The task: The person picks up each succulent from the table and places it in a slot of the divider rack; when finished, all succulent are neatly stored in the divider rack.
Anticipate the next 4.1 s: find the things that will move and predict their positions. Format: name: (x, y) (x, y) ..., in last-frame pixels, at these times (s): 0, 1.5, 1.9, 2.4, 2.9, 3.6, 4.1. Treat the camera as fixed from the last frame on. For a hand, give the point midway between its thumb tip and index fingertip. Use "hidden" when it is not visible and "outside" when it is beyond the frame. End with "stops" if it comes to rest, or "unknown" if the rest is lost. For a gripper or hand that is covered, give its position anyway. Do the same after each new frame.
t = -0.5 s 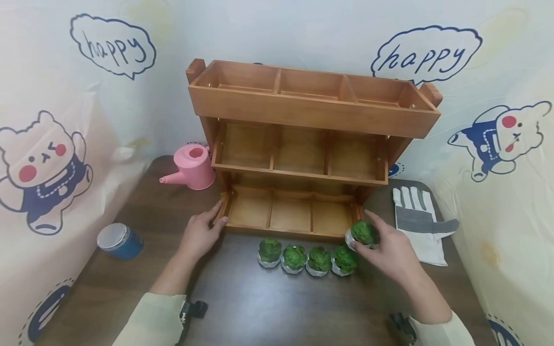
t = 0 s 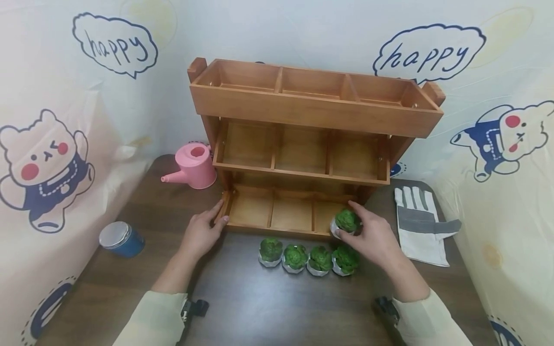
small succulent in white pot: (345, 223) (328, 220) stops
right hand: (335, 217) (317, 219) (320, 222) (330, 227) (344, 228) (366, 227) (371, 229)

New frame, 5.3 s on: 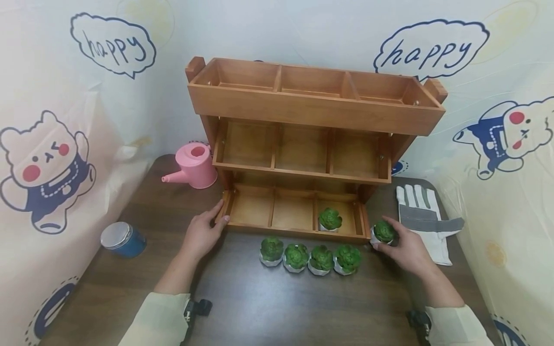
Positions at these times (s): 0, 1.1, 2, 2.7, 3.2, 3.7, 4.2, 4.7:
small succulent in white pot: (383, 234) (382, 226) (361, 219) (338, 217) (324, 217) (310, 216) (297, 213) (288, 210)
right hand: (372, 231) (372, 224) (351, 215) (328, 214) (312, 215) (299, 214) (285, 212) (276, 208)

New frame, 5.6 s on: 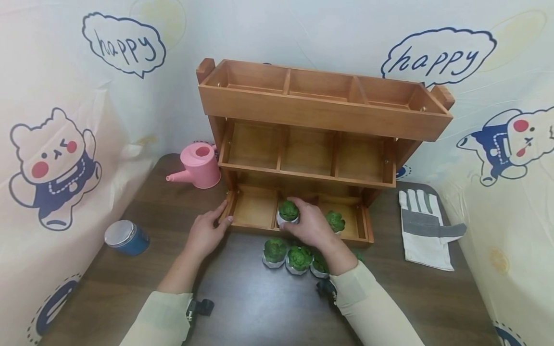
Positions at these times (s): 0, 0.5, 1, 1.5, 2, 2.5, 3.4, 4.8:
right hand: (276, 212) (275, 216) (279, 216) (287, 219) (295, 222) (306, 226) (326, 240) (340, 260)

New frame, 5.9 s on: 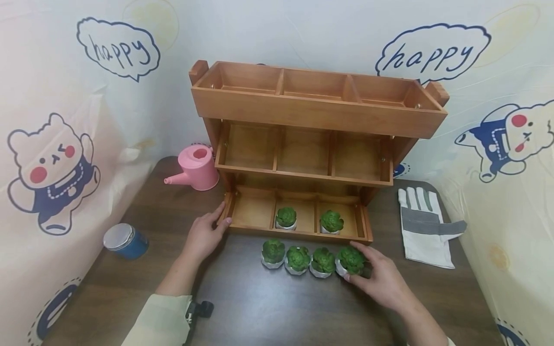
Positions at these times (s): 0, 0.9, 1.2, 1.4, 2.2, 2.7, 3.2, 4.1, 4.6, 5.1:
small succulent in white pot: (350, 261) (349, 247) (345, 243) (341, 240) (323, 231) (306, 228) (292, 226) (266, 222) (257, 215) (248, 212)
right hand: (339, 260) (340, 245) (336, 240) (333, 238) (313, 230) (296, 227) (284, 225) (257, 219) (247, 212) (239, 208)

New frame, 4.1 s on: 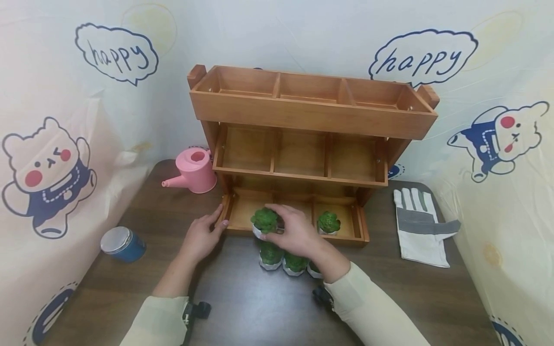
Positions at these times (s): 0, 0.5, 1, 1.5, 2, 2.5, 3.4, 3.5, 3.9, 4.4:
small succulent in white pot: (264, 223) (255, 217) (246, 213) (242, 211) (238, 213) stops
right hand: (255, 220) (245, 214) (236, 210) (232, 209) (229, 211) (230, 214) (238, 217) (240, 218) (249, 220) (277, 228)

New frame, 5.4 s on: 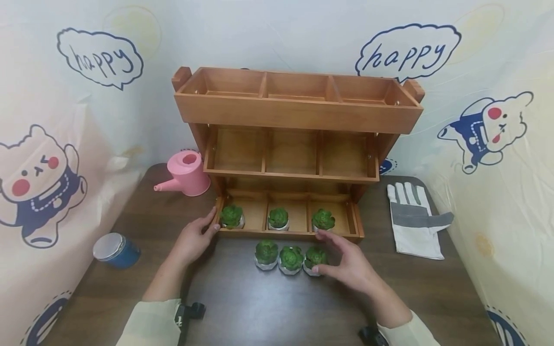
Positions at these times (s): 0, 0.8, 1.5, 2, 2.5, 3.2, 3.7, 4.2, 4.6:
small succulent in white pot: (315, 260) (315, 260) (316, 259) (318, 258) (318, 252) (320, 236) (323, 223) (333, 204) (340, 186)
right hand: (308, 250) (310, 260) (308, 259) (311, 257) (313, 251) (316, 236) (319, 225) (331, 209) (336, 191)

